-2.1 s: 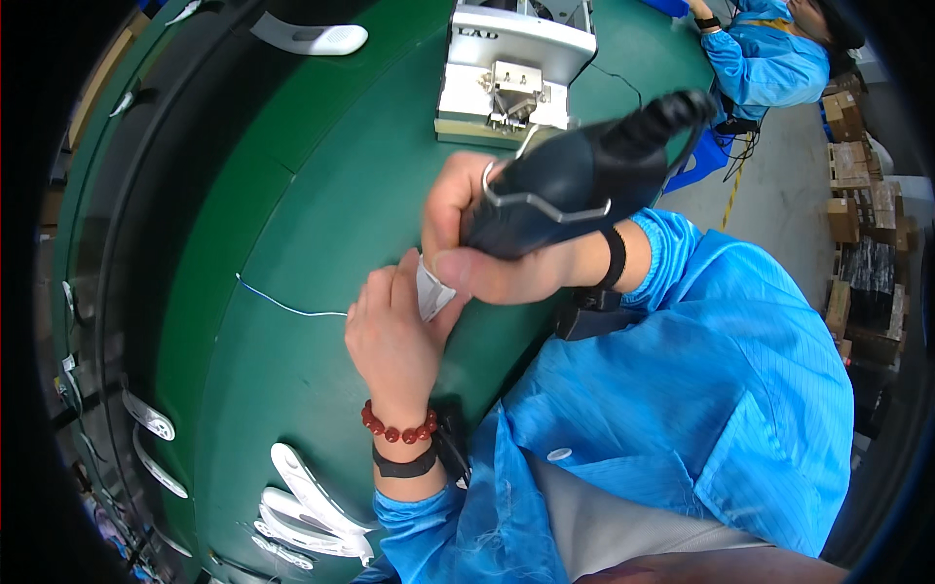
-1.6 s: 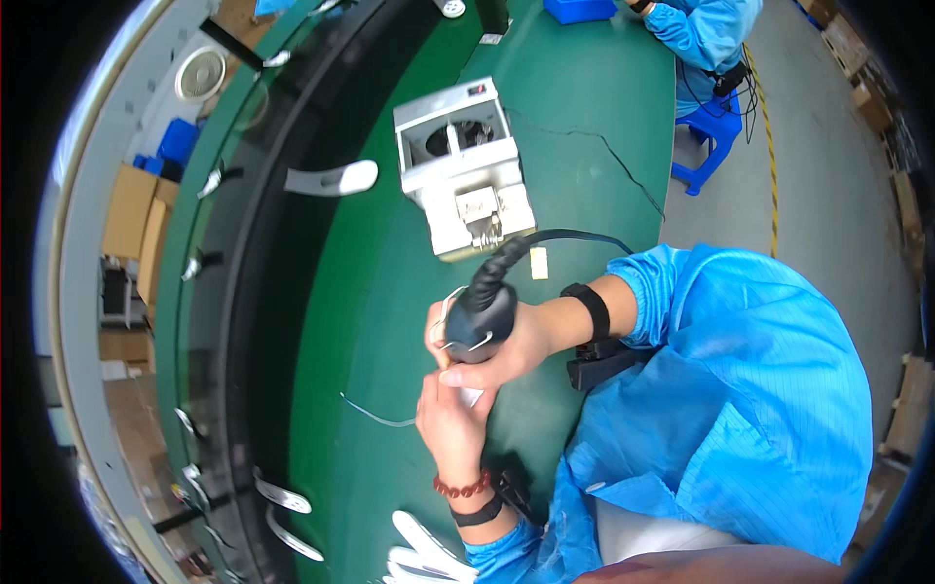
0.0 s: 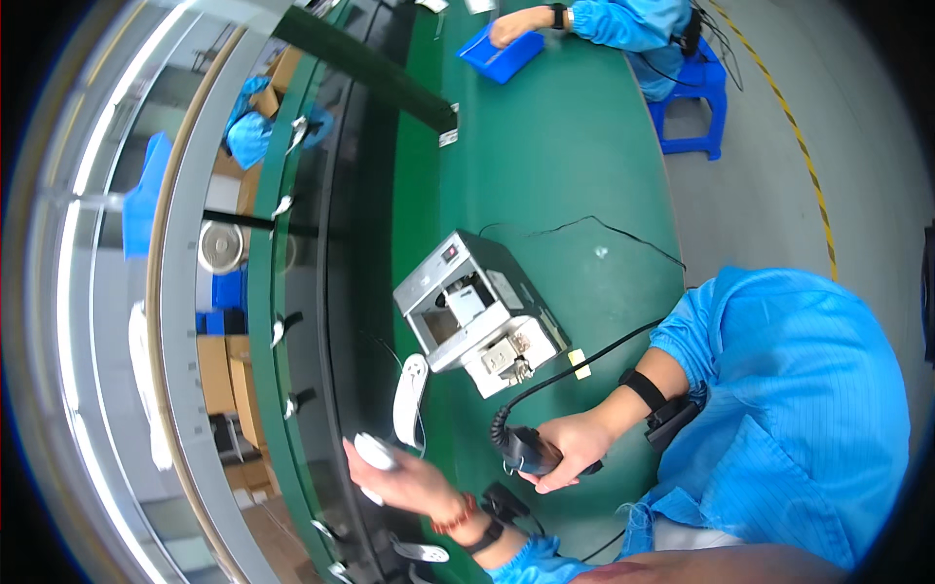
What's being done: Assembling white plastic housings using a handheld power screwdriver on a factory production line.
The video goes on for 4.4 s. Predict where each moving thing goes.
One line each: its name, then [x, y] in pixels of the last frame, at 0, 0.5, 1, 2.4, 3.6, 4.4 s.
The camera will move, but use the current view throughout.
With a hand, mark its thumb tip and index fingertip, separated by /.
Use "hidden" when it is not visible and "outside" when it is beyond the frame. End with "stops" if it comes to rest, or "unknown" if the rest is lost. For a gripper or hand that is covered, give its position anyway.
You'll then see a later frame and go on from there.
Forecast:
black power screwdriver: [535, 453] [550, 424] [478, 346] [502, 484] [533, 561] outside
white plastic housing with wire: [374, 457] [591, 470] [584, 459] [584, 484] [583, 502] [576, 520]
left hand: [386, 432]/[353, 421] [590, 487]/[568, 478] [560, 480]/[551, 479] [551, 513]/[550, 515] [549, 536]/[549, 539] [545, 555]/[546, 555]
right hand: [543, 488]/[551, 478] [562, 485]/[557, 471] [451, 389]/[462, 380] [481, 502]/[487, 493] [518, 574]/[514, 566] [487, 573]/[486, 566]

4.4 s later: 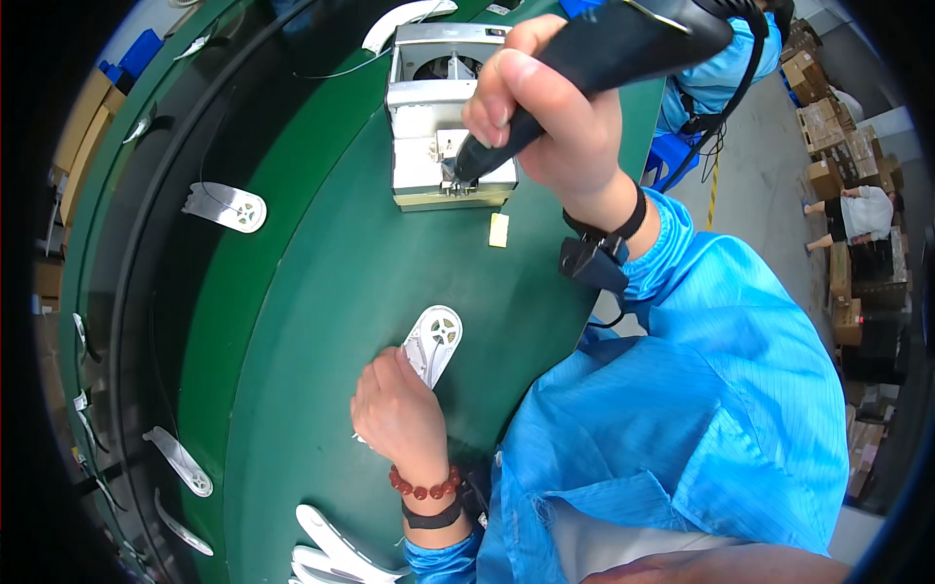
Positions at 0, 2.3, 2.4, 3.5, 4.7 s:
black power screwdriver: [592, 61] [414, 494] [417, 499] [372, 510] outside
white plastic housing with wire: [424, 355] [369, 476] [369, 477] [363, 520] [344, 563]
left hand: [396, 353]/[395, 356] [347, 472]/[345, 474] [346, 474]/[345, 476] [340, 517]/[340, 521] [320, 553]/[318, 552]
right hand: [498, 88]/[497, 83] [357, 527]/[353, 511] [359, 530]/[354, 515] [295, 487]/[303, 471] outside

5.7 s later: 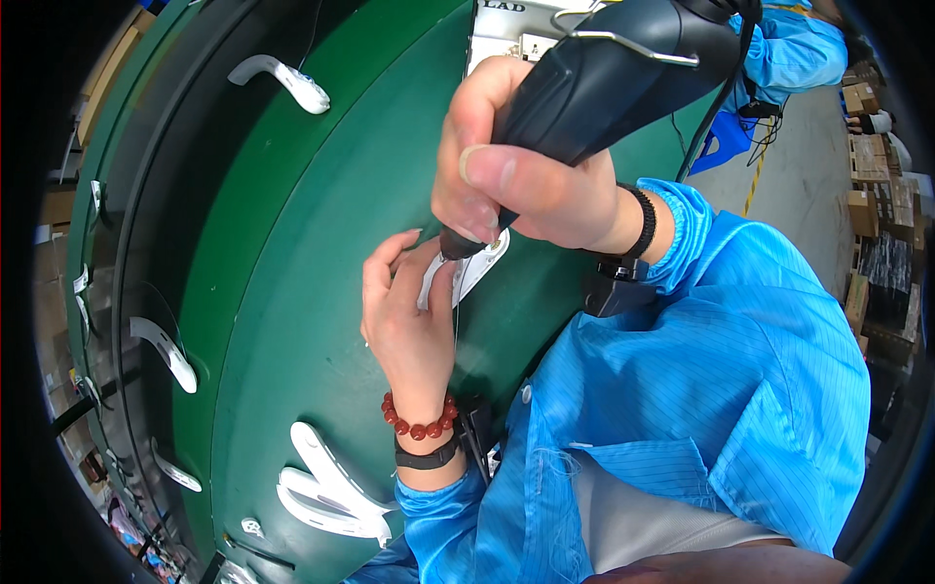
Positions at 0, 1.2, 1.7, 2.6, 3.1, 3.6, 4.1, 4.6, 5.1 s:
black power screwdriver: [599, 91] [477, 253] [433, 317] [431, 461] [402, 505] [371, 496] [372, 468] [377, 412] [370, 408]
white plastic housing with wire: [450, 282] [396, 359] [370, 391] [347, 442] [332, 474] [322, 468] [326, 465] [168, 416] [197, 294]
white plastic housing with wire: [168, 352] [168, 352] [168, 352] [168, 352] [168, 352] [168, 352] [168, 352] [168, 352] [191, 262]
left hand: [439, 267]/[436, 247] [441, 342]/[392, 305] [408, 362]/[372, 339] [373, 407]/[353, 383] [357, 434]/[340, 416] [380, 434]/[349, 413] [384, 421]/[351, 394] [191, 343]/[186, 328] [235, 247]/[235, 233]
right hand: [468, 166]/[470, 147] [369, 346]/[370, 316] [345, 402]/[337, 375] [345, 482]/[342, 463] [327, 514]/[324, 496] [338, 493]/[340, 473] [339, 475]/[341, 455] [345, 418]/[347, 404] [343, 418]/[346, 399]

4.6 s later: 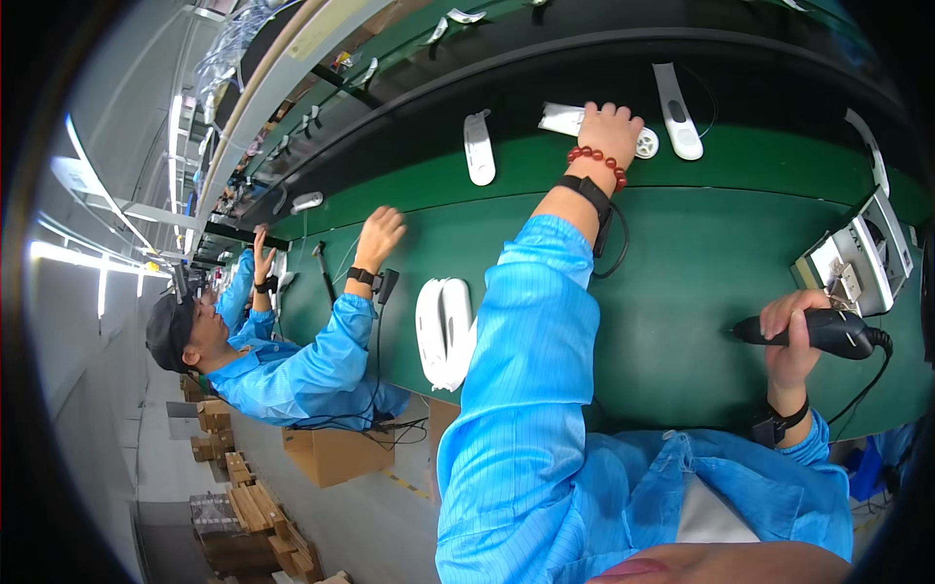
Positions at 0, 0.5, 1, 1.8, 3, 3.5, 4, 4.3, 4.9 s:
black power screwdriver: [821, 331] [811, 326] [807, 324] [867, 396] [896, 308] [856, 336] [793, 312] [790, 301] [802, 324]
white plastic housing with wire: [587, 124] [727, 131] [727, 131] [727, 131] [727, 131] [727, 131] [727, 131] hidden hidden
white plastic housing with wire: [676, 112] [708, 109] [651, 251] [673, 342] [673, 342] [673, 342] [662, 355] [663, 357] [654, 359]
left hand: [629, 132]/[633, 121] [721, 144]/[725, 138] [710, 276]/[725, 256] [389, 258]/[390, 238] [537, 291]/[452, 235] [655, 371]/[663, 308] [664, 381]/[667, 331] [663, 382]/[666, 332] [658, 355]/[662, 343]
right hand: [794, 312]/[797, 308] [783, 311]/[787, 306] [769, 307]/[776, 297] [839, 360]/[844, 355] [872, 268]/[876, 267] [821, 308]/[823, 306] [726, 294]/[737, 291] [723, 288]/[731, 287] [734, 311]/[740, 297]

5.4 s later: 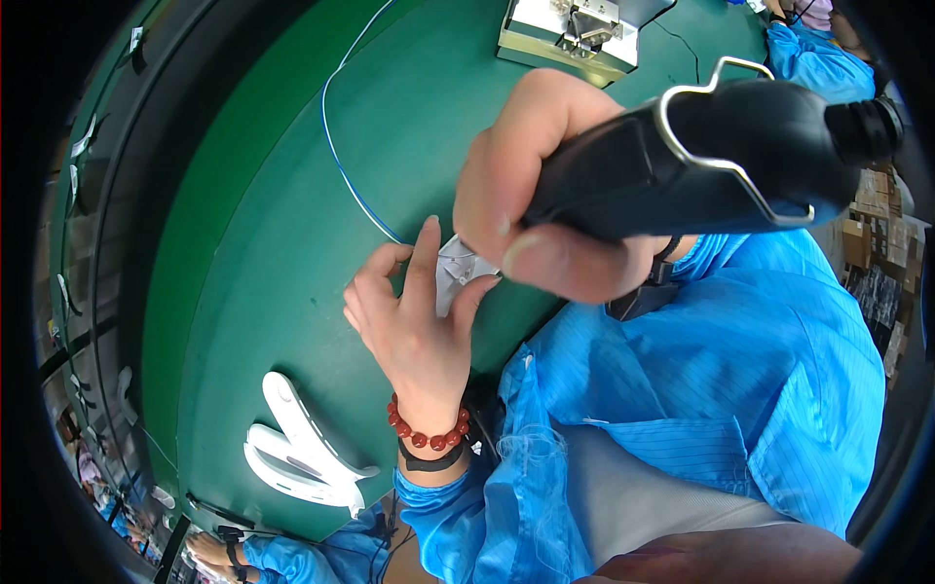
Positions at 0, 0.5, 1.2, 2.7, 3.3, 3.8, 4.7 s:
black power screwdriver: [679, 164] [630, 118] [618, 114] outside [734, 71] [705, 174] [713, 258]
white plastic housing with wire: [459, 273] [465, 266] [468, 256] [465, 254] [477, 234] [467, 244] [462, 257]
left hand: [476, 274]/[433, 235] [477, 275]/[433, 240] [482, 264]/[441, 244] [473, 292]/[423, 240] [493, 263]/[441, 219] [484, 275]/[432, 232] [479, 287]/[431, 247]
right hand: [493, 270]/[492, 198] [478, 205]/[483, 162] [457, 203]/[466, 166] outside [656, 82]/[637, 85] [567, 229]/[572, 184] [555, 307]/[567, 261]

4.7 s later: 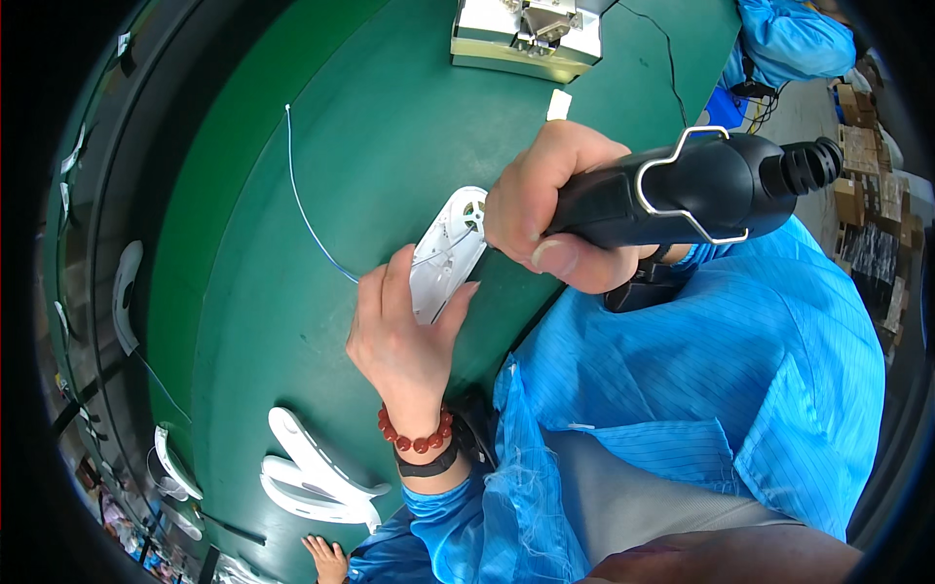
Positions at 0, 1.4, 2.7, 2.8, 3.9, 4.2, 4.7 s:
black power screwdriver: [672, 193] outside [666, 306] [663, 301] [557, 382] [559, 338] [559, 285]
white plastic housing with wire: [443, 258] [445, 279] [430, 296] [431, 296] [400, 326] [411, 329] [415, 319]
left hand: [464, 286]/[410, 250] [457, 311]/[404, 273] [461, 314]/[401, 279] [462, 315]/[402, 280] [427, 347]/[410, 339] [440, 345]/[394, 321] [442, 335]/[397, 313]
right hand: [524, 272]/[526, 223] outside [522, 394]/[510, 332] [515, 392]/[503, 333] [428, 426]/[411, 365] [422, 389]/[416, 338] [423, 366]/[418, 315]

